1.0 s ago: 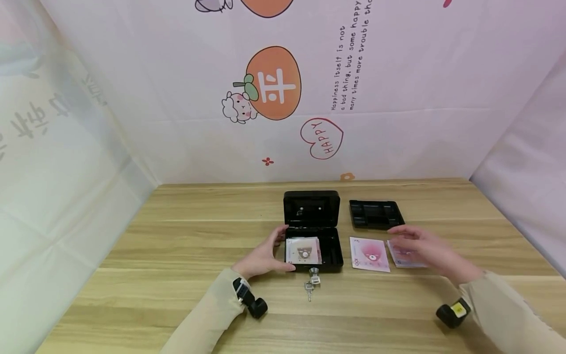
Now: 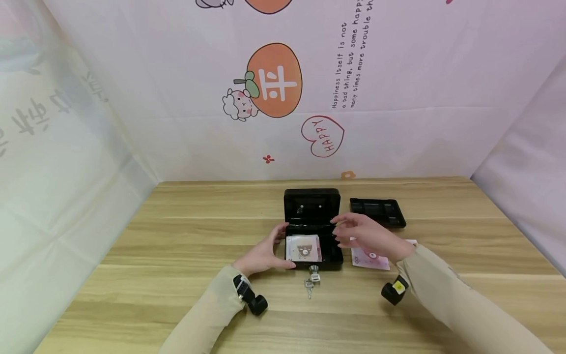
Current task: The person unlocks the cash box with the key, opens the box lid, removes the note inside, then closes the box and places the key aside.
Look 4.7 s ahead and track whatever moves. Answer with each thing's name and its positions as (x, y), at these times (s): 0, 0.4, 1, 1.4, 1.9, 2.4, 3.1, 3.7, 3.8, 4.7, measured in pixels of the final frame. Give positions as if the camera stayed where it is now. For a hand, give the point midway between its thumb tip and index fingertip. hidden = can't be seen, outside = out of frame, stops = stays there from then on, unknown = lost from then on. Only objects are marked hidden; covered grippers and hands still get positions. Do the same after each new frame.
beige cartoon bear banknotes: (303, 249) (303, 249) (303, 249) (303, 249) (303, 249) (303, 248) (302, 247) (302, 246) (301, 246) (312, 239)
right hand: (339, 228) (330, 227) (321, 234) (317, 239) (317, 244) (316, 243) (318, 241) (315, 238) (315, 236) (330, 228)

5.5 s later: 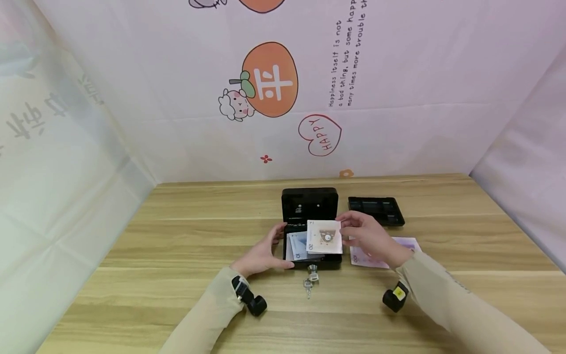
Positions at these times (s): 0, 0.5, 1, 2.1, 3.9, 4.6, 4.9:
beige cartoon bear banknotes: (325, 237) (347, 236) (384, 235) hidden (445, 251) stops
right hand: (344, 227) (366, 224) (401, 224) unknown

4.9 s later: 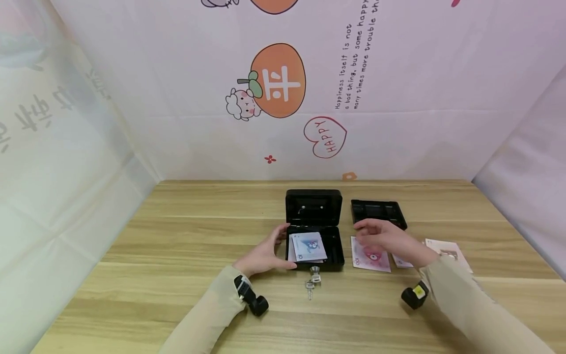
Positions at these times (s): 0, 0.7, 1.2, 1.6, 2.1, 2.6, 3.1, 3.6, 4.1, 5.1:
right hand: (361, 234) (330, 234) (318, 242) (316, 245) stops

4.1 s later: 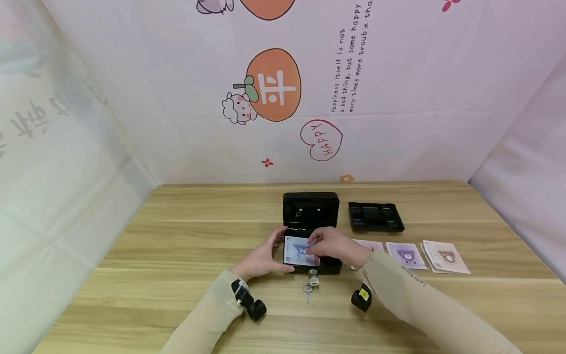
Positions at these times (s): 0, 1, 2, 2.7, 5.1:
blue cartoon banknotes: (302, 251) (300, 250) (324, 244) (356, 245) hidden
right hand: (312, 250) (309, 248) (334, 238) (366, 238) unknown

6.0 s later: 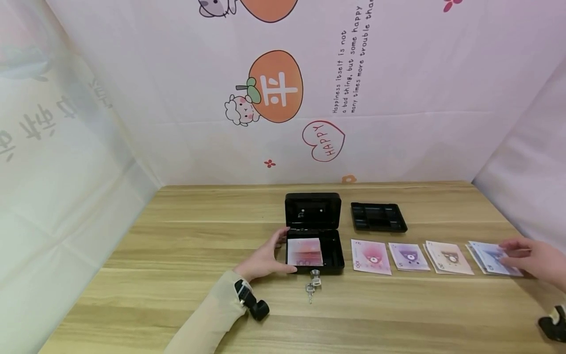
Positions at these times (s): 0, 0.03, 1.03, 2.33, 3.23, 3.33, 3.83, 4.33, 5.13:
right hand: (507, 251) (507, 251) (441, 235) (345, 243) (319, 253) (319, 253) (319, 254) (319, 252) (317, 244)

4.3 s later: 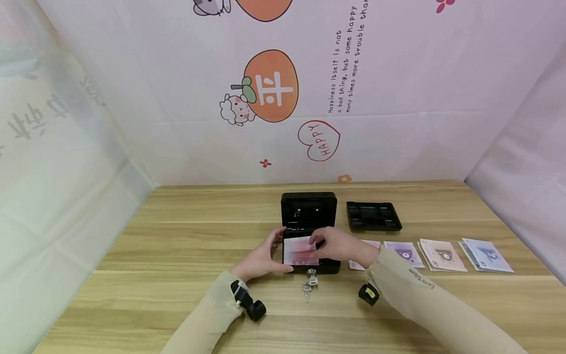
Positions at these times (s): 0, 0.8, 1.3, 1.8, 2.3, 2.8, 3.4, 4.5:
red 100 banknote: (301, 251) (299, 248) (304, 243) (318, 241) (343, 249) (365, 269) (376, 293) (375, 296)
right hand: (315, 252) (313, 244) (319, 235) (334, 233) (360, 241) (382, 261) (394, 284) (385, 291)

